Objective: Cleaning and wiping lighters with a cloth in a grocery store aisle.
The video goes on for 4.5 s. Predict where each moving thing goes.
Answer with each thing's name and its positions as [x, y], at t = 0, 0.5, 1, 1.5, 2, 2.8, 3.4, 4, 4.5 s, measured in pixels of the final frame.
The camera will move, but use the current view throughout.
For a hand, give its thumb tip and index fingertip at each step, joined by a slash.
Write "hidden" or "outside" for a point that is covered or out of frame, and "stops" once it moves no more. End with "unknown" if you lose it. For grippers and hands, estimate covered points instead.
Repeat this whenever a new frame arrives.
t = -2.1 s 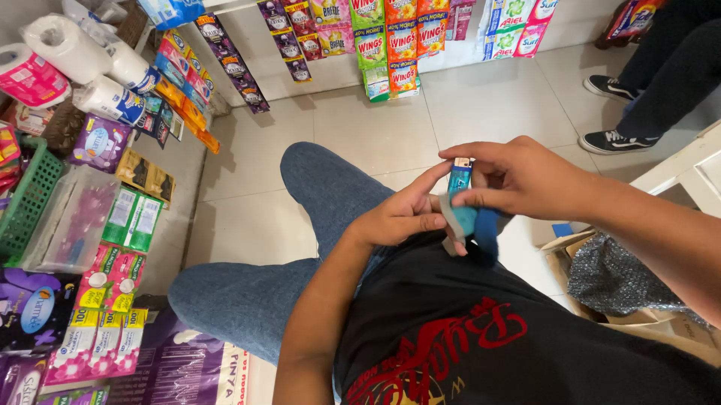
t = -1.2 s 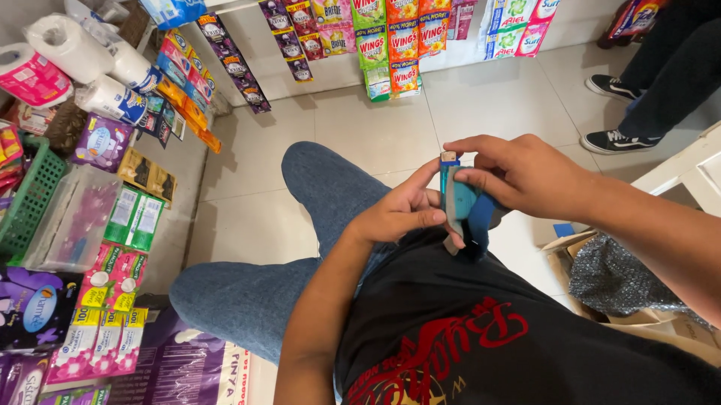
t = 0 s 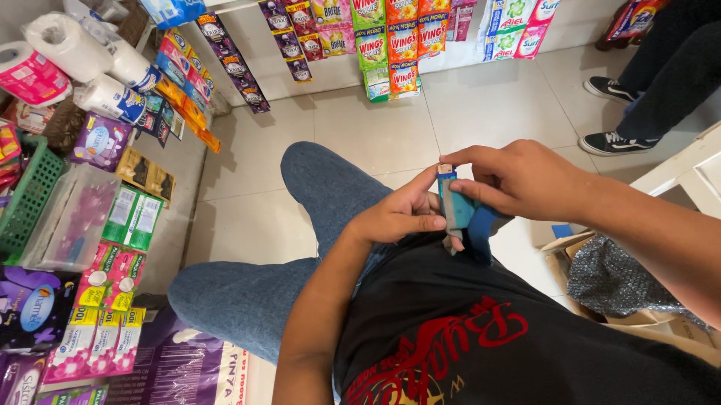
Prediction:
translucent blue lighter: [446, 187] [448, 188] [447, 189] [447, 191] [448, 191] [449, 196] [444, 190] [441, 189] [439, 162]
blue, teal and grey cloth: [472, 220] [473, 221] [473, 222] [474, 223] [474, 224] [476, 239] [475, 236] [478, 240] [472, 219]
left hand: [443, 222]/[461, 161] [444, 224]/[463, 164] [445, 223]/[463, 163] [446, 226]/[463, 165] [446, 226]/[463, 167] [445, 222]/[462, 165] [441, 216]/[449, 154] [443, 211]/[451, 150] [427, 179]/[438, 142]
right hand: [459, 191]/[437, 157] [460, 193]/[442, 163] [460, 193]/[444, 164] [459, 187]/[445, 168] [459, 192]/[442, 169] [455, 227]/[442, 164] [454, 240]/[426, 150] [460, 224]/[419, 147] [474, 196]/[444, 126]

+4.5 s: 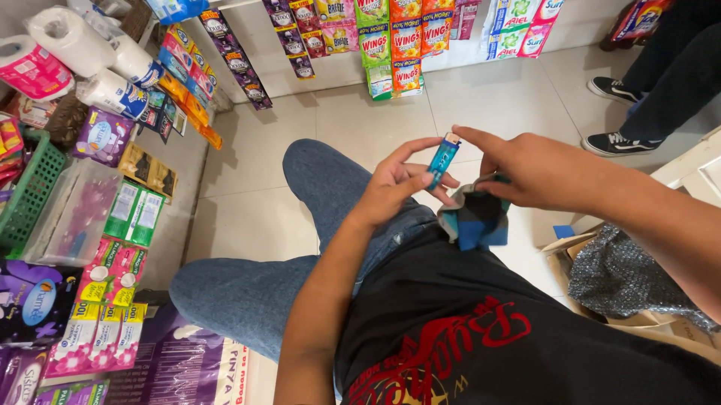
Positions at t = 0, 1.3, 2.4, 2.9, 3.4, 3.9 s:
translucent blue lighter: [443, 161] [458, 168] [460, 173] [462, 176] [452, 172] [453, 166]
blue, teal and grey cloth: [475, 218] [472, 208] [469, 214] [478, 212] [475, 204] [474, 201]
left hand: [430, 178]/[442, 141] [450, 200]/[467, 173] [452, 207]/[469, 178] [454, 213]/[470, 184] [448, 209]/[463, 176] [447, 202]/[463, 177]
right hand: [477, 195]/[448, 124] [466, 185]/[481, 175] [464, 196]/[480, 185] [466, 190]/[485, 178] [462, 176]/[483, 163] [461, 174]/[457, 147]

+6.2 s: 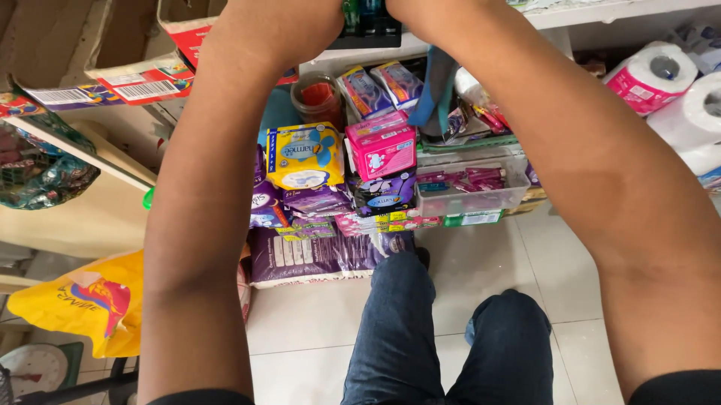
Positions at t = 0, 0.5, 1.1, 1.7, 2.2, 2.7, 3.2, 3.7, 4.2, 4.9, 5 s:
blue, teal and grey cloth: hidden hidden [568, 221] [514, 205] [492, 216] [506, 224] [577, 358] outside outside outside outside
translucent blue lighter: hidden hidden hidden hidden hidden hidden [591, 368] outside outside hidden hidden

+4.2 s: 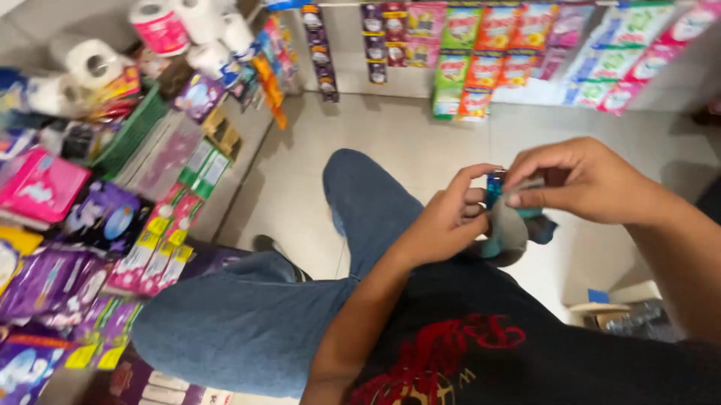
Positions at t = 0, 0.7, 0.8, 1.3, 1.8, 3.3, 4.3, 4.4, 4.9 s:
blue, teal and grey cloth: [514, 230] [516, 219] [514, 229] [517, 229] [558, 266] [588, 257] [584, 276] [599, 268] [593, 261]
translucent blue lighter: [495, 194] hidden hidden hidden [532, 224] [593, 210] [599, 233] [605, 219] [605, 214]
left hand: [488, 216]/[492, 170] [489, 220]/[493, 162] [493, 223]/[500, 164] [494, 226]/[504, 168] [522, 241]/[529, 177] [573, 253]/[603, 190] [571, 272]/[602, 193] [569, 273]/[601, 194] [562, 265]/[599, 193]
right hand: [514, 205]/[501, 197] [506, 187]/[498, 166] [510, 189]/[504, 170] [510, 194]/[505, 171] [581, 243]/[587, 229] [599, 237]/[608, 213] [593, 256]/[621, 215] [597, 246]/[619, 214] [600, 233]/[615, 210]

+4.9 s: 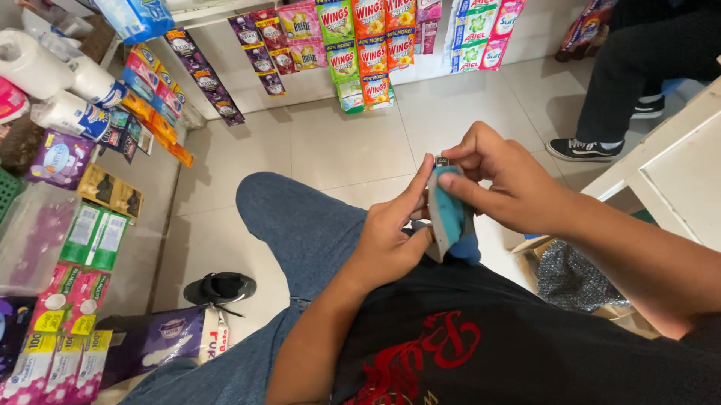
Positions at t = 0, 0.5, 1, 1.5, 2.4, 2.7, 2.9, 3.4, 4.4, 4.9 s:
blue, teal and grey cloth: [451, 214] [442, 231] [444, 229] [445, 236] [443, 236] [446, 222] [448, 226] [446, 240] [442, 231] [442, 232]
translucent blue lighter: [443, 169] [439, 186] [440, 183] [441, 186] [439, 185] [441, 172] [440, 177] [440, 186] stops
right hand: [445, 187]/[450, 162] [439, 210]/[445, 163] [440, 211]/[445, 163] [440, 218]/[444, 164] [439, 222]/[443, 163] [443, 186]/[453, 162] [449, 191]/[451, 160] [443, 228]/[441, 165] [439, 206]/[445, 159] [439, 207]/[445, 158]

